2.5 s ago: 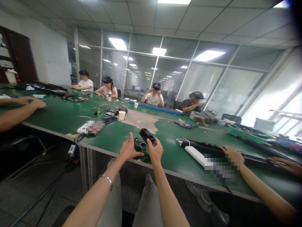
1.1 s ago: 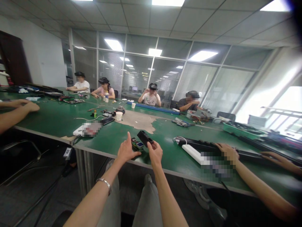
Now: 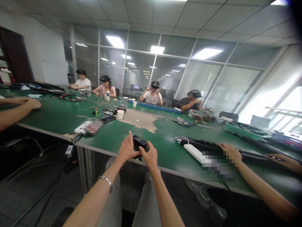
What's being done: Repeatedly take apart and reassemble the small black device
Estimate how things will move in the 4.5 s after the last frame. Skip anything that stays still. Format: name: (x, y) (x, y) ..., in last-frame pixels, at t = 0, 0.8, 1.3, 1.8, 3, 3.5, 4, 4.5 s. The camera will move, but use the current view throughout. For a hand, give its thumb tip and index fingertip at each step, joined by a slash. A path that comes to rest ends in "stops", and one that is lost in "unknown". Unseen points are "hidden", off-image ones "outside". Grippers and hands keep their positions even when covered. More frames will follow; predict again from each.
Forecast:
black plastic device casing: (141, 143) (147, 137) (148, 140) (148, 140) (140, 143) (140, 144) (141, 142) (148, 130)
left hand: (142, 152)/(130, 131) (143, 152)/(130, 131) (142, 151)/(130, 132) (140, 149)/(130, 131) (138, 148)/(130, 132) (137, 147)/(130, 133) stops
right hand: (142, 147)/(148, 141) (151, 139)/(154, 137) (151, 144)/(158, 139) (151, 144)/(154, 140) (143, 147)/(147, 140) (143, 147)/(147, 142) (144, 145)/(147, 141) (152, 134)/(154, 132)

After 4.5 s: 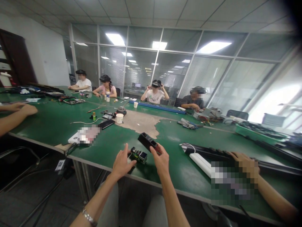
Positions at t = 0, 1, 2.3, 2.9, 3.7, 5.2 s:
black plastic device casing: (148, 142) (150, 147) (140, 150) (140, 154) (149, 147) (140, 150)
left hand: (134, 161)/(128, 143) (135, 160)/(131, 143) (133, 157)/(128, 142) (134, 158)/(129, 142) (132, 155)/(129, 145) (135, 156)/(133, 144)
right hand: (152, 148)/(155, 144) (154, 151)/(157, 145) (145, 154)/(148, 147) (144, 158)/(147, 151) (151, 149)/(155, 145) (144, 155)/(147, 148)

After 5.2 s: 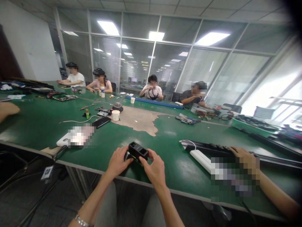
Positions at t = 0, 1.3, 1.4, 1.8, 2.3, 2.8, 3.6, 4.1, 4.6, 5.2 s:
black plastic device casing: (138, 151) (148, 144) (147, 145) (147, 145) (142, 147) (138, 151) (138, 156) (145, 145) (144, 148) (144, 145)
right hand: (143, 157)/(147, 150) (150, 147)/(154, 143) (150, 148)/(153, 143) (149, 150)/(154, 144) (148, 152)/(150, 148) (142, 157)/(146, 149) (141, 161)/(145, 153) (148, 150)/(151, 144) (146, 154)/(153, 146) (147, 151)/(151, 147)

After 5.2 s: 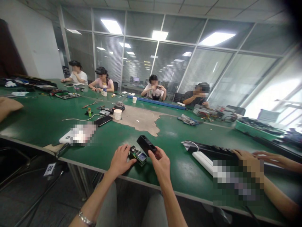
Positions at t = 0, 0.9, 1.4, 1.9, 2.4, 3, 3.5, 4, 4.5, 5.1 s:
black plastic device casing: (147, 145) (138, 154) (137, 154) (148, 145) (148, 150) (147, 150) (140, 147) (136, 148) (135, 150) (135, 152)
green circuit board with small screen: (138, 156) hidden hidden (138, 154) (140, 154) (138, 152) (132, 153) stops
left hand: (135, 160)/(131, 146) (137, 162)/(129, 143) (136, 163)/(127, 140) (140, 167)/(129, 140) (140, 165)/(130, 140) (139, 164)/(129, 139) (138, 164)/(126, 138) (137, 162)/(124, 138) stops
right hand: (150, 152)/(153, 147) (141, 163)/(148, 152) (138, 158)/(143, 152) (149, 150)/(154, 146) (148, 154)/(157, 148) (149, 154)/(155, 149) (143, 153)/(148, 147) (138, 154)/(144, 145) (138, 155)/(142, 147) (136, 158)/(142, 151)

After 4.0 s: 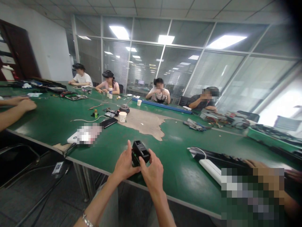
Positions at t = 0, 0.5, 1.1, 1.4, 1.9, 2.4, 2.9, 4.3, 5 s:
black plastic device casing: (141, 151) (140, 154) (140, 156) (141, 149) (149, 152) (149, 153) (144, 150) (138, 154) (148, 152)
right hand: (143, 158)/(149, 150) (143, 159)/(146, 151) (141, 162)/(147, 155) (144, 156)/(148, 149) (152, 156)/(156, 152) (151, 158)/(156, 152) (147, 155)/(150, 152) (140, 159)/(143, 154) (149, 157)/(156, 152)

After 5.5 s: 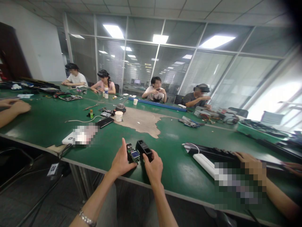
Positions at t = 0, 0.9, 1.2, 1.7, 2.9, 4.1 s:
black plastic device casing: (144, 151) (134, 149) (134, 154) (134, 154) (144, 151) (135, 152)
right hand: (146, 154)/(150, 150) (137, 154)/(140, 148) (136, 158)/(139, 151) (136, 157)/(140, 151) (146, 155)/(150, 151) (136, 157)/(140, 152)

